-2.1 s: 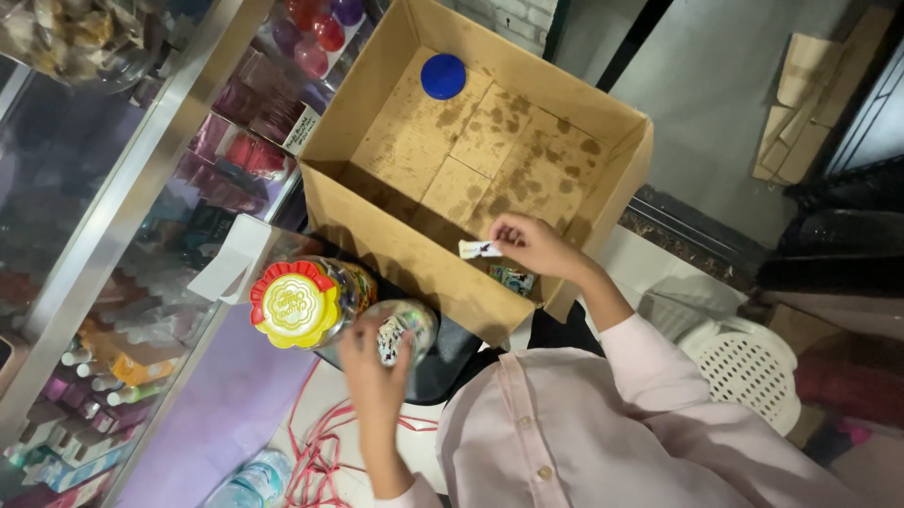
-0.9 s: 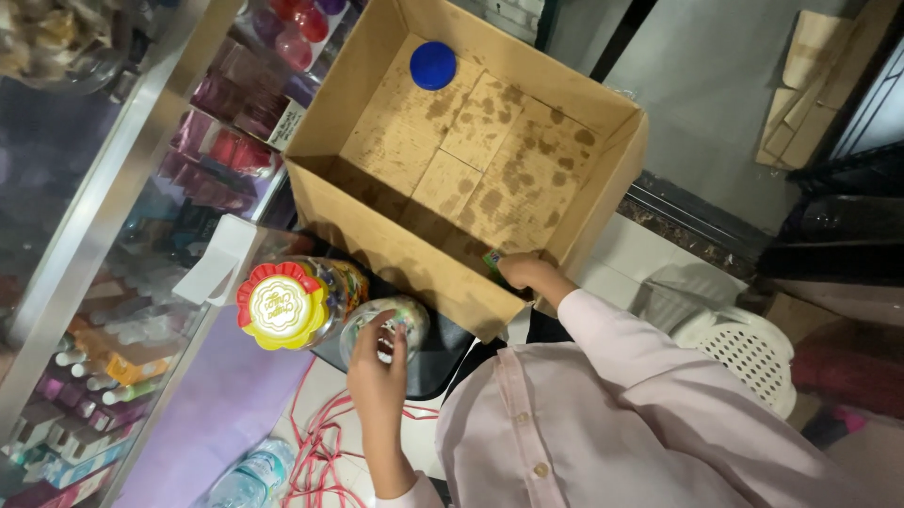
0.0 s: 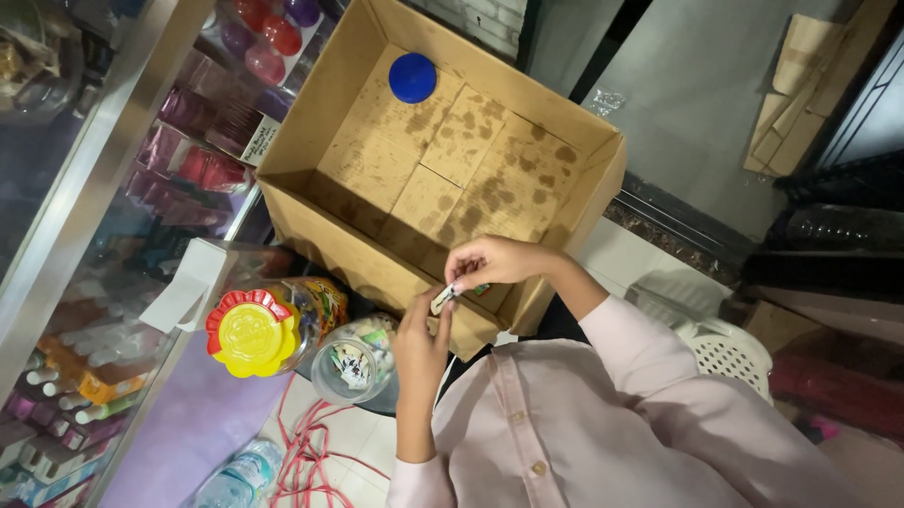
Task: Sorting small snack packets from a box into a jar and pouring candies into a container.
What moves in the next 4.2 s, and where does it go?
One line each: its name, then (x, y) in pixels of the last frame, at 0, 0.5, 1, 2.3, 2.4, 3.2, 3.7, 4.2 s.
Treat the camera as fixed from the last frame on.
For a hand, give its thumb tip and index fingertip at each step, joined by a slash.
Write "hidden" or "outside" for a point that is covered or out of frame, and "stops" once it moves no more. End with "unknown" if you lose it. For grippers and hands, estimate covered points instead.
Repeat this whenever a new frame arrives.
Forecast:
small white snack packet: (445, 296) (409, 316) hidden hidden hidden hidden hidden hidden
left hand: (451, 306)/(435, 287) (409, 324)/(401, 315) (333, 387)/(322, 368) (333, 401)/(318, 384) (327, 401)/(315, 384) (333, 382)/(305, 360) (363, 348)/(339, 330) (370, 358)/(349, 341)
right hand: (457, 286)/(453, 284) (497, 272)/(479, 245) (469, 270)/(474, 256) (483, 267)/(472, 260) (485, 269)/(484, 269) (361, 306)/(358, 290) (410, 165)/(414, 146) (399, 116)/(396, 75)

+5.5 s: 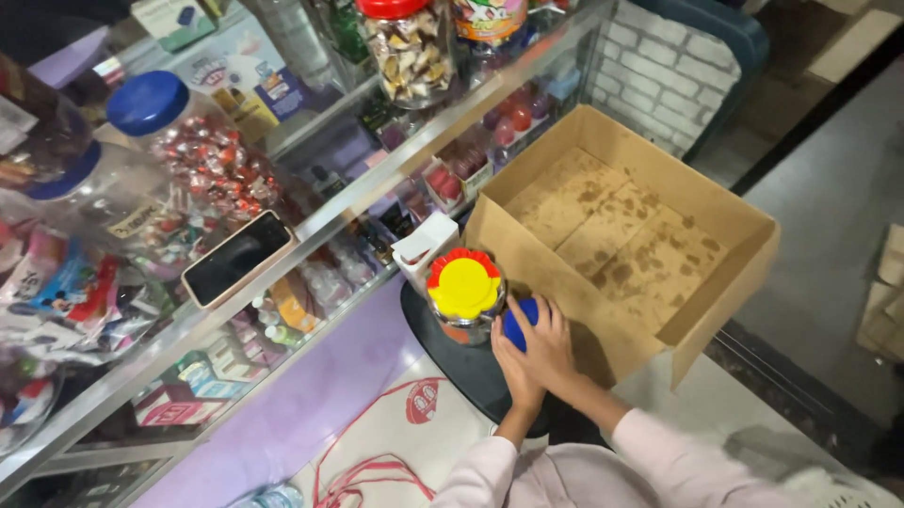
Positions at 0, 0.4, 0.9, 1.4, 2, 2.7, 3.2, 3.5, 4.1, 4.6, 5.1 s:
small blue jar lid: (520, 322) (522, 323) (519, 323) (515, 325) (520, 323) (539, 338) stops
small clear jar of snack packets: (517, 336) (518, 336) (516, 334) (512, 336) (516, 333) (533, 350) stops
tall clear plastic candy jar: (209, 158) (209, 158) (209, 158) (209, 158) (209, 158) (209, 158) (226, 190) (252, 155) (586, 261) (643, 311) (638, 253)
blue candy jar lid: (147, 102) (147, 102) (147, 102) (147, 102) (147, 102) (147, 102) (166, 133) (225, 84) (698, 202) (772, 310) (645, 306)
bunch of red and silver wrapped candies: (219, 167) (219, 167) (219, 167) (219, 167) (219, 167) (219, 167) (231, 203) (249, 178) (582, 266) (651, 306) (643, 243)
left hand: (537, 343)/(498, 323) (550, 344)/(490, 320) (539, 344)/(492, 318) (550, 347)/(483, 323) (553, 350)/(488, 321) (420, 334)/(375, 328) (290, 344)/(269, 337) (299, 300)/(276, 286) (535, 312)/(496, 258) (561, 287)/(582, 282) (617, 234)/(593, 203)
right hand: (500, 345)/(505, 303) (529, 337)/(539, 300) (523, 358)/(517, 295) (519, 353)/(515, 291) (525, 356)/(523, 293) (255, 219)/(245, 146) (158, 172)/(162, 95) (211, 130)/(212, 37) (669, 213)/(669, 174) (759, 358)/(814, 283) (737, 259)/(712, 257)

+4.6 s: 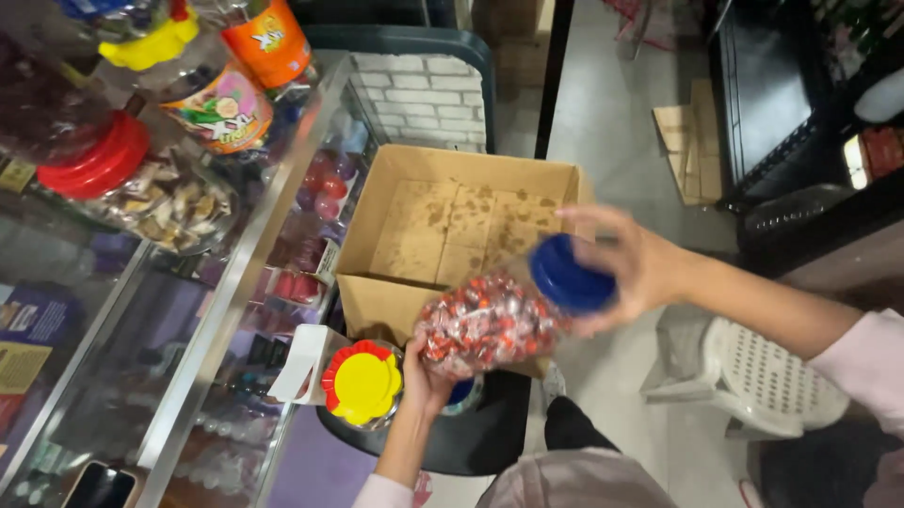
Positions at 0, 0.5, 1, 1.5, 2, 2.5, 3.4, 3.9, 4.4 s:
small blue jar lid: (456, 387) (456, 387) (456, 387) (456, 387) (456, 387) (456, 387) (424, 360) (404, 430) (400, 434)
small clear jar of snack packets: (459, 397) (459, 397) (459, 397) (459, 397) (459, 397) (459, 397) (432, 362) (417, 427) (409, 429)
tall clear plastic candy jar: (492, 319) (479, 250) (472, 251) (479, 241) (477, 234) (482, 246) (501, 298) (478, 362) (462, 384)
blue candy jar lid: (572, 274) (515, 286) (515, 286) (517, 285) (518, 284) (530, 219) (584, 238) (552, 356) (542, 373)
bunch of red and silver wrapped candies: (483, 325) (467, 254) (498, 261) (481, 261) stops
left hand: (421, 329)/(442, 307) (448, 248)/(416, 227) (487, 257)/(454, 200) (498, 245)/(470, 193) (492, 240)/(464, 185) (500, 249)/(468, 189) (460, 351)/(403, 334) (441, 426)/(385, 408) (442, 429)/(387, 420)
right hand: (584, 323)/(575, 250) (555, 211)/(540, 215) (531, 292)/(526, 286) (511, 310)/(500, 293) (515, 300)/(503, 293) (538, 228)/(524, 214) (541, 236)/(532, 236) (516, 361)/(510, 355) (499, 378)/(470, 364)

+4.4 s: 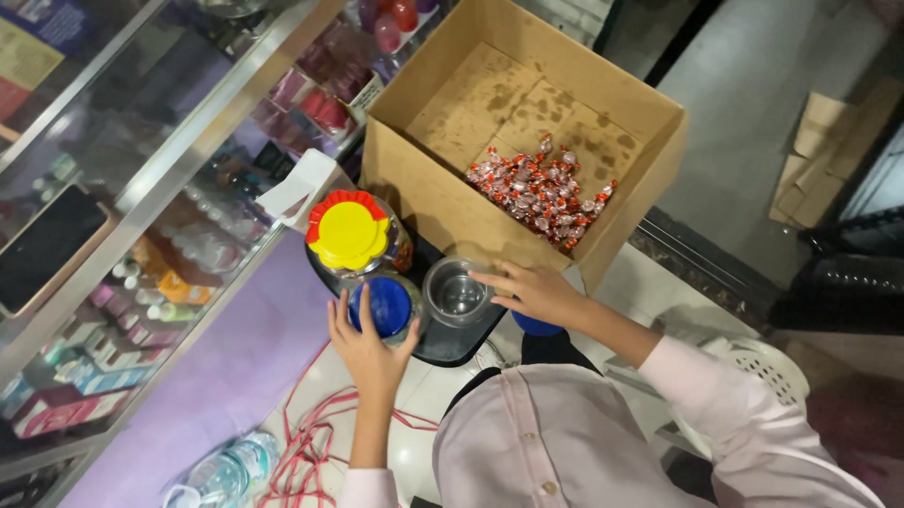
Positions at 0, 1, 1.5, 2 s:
blue candy jar lid: (538, 319) (608, 144) stops
left hand: (418, 320)/(369, 287) (567, 206)/(564, 192) (531, 212)/(531, 190) (569, 191)/(554, 188)
right hand: (494, 302)/(473, 277) (563, 201)/(553, 185) (562, 209)/(556, 205) (590, 180)/(580, 180)

